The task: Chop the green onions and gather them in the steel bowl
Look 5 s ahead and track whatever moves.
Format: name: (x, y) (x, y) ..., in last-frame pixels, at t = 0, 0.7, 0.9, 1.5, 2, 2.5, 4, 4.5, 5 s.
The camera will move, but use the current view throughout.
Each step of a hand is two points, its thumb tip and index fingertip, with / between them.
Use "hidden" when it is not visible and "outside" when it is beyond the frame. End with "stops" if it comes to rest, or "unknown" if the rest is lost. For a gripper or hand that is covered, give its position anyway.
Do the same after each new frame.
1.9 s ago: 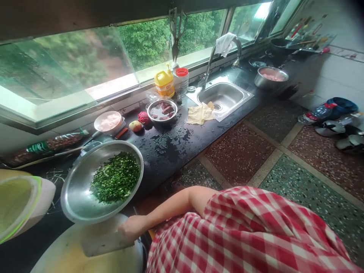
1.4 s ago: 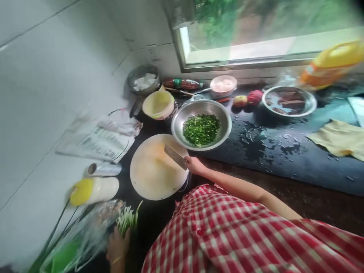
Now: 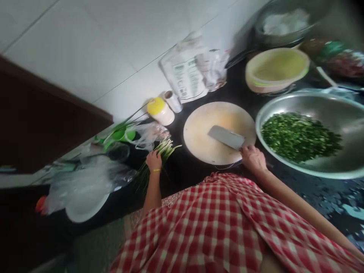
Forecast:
steel cleaver: (227, 138) (226, 139) (227, 138) (225, 134) (233, 134) (238, 130) (229, 128) (223, 127) (223, 125)
small bunch of green onions: hidden (151, 163) (144, 165) (123, 178) (170, 148) (199, 141) stops
left hand: (160, 154)/(158, 150) (155, 156)/(154, 154) (147, 157)/(145, 153) (119, 165)/(121, 168) (174, 138)/(172, 136) (221, 135)/(217, 126) (225, 132)/(227, 131) stops
right hand: (241, 153)/(242, 152) (238, 152)/(242, 149) (239, 153)/(239, 143) (235, 148)/(238, 143) (247, 147)/(246, 149) (250, 145)/(248, 144) (236, 144)/(237, 141) (234, 143)/(232, 141) (234, 138)/(231, 135)

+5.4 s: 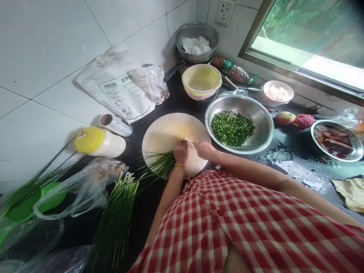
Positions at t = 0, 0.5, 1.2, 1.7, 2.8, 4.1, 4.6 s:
steel cleaver: (183, 137) (182, 137) (183, 136) (182, 138) (180, 138) (177, 140) (175, 140)

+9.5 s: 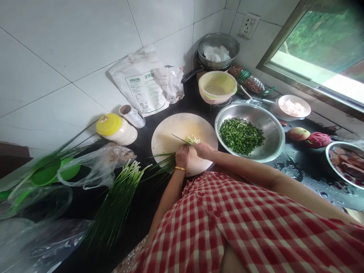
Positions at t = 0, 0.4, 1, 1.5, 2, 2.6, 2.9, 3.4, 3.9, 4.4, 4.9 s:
steel cleaver: (183, 140) (183, 140) (183, 140) (182, 143) (178, 144) (181, 144) (178, 143) (177, 145) (178, 145) (179, 145) (181, 143)
small bunch of green onions: (169, 162) (169, 162) (167, 163) (167, 164) (166, 163) (166, 163) (165, 164) (165, 164) (166, 165) (165, 164) (164, 168)
left hand: (188, 148)/(190, 146) (188, 148)/(189, 147) (187, 152)/(188, 146) (186, 151)/(189, 148) (186, 151)/(188, 150) (186, 150)/(187, 150) (186, 152)/(188, 150) (184, 152)/(186, 151) (184, 151)/(186, 151) (184, 151)/(185, 152) (182, 154)/(184, 151)
right hand: (198, 150)/(192, 147) (199, 151)/(193, 148) (199, 149)/(193, 146) (197, 152)/(193, 150) (194, 152)/(190, 151) (197, 154)/(192, 151) (195, 152)/(190, 150) (193, 153)/(190, 152) (194, 154)/(190, 152) (195, 156)/(191, 154) (197, 153)/(192, 150)

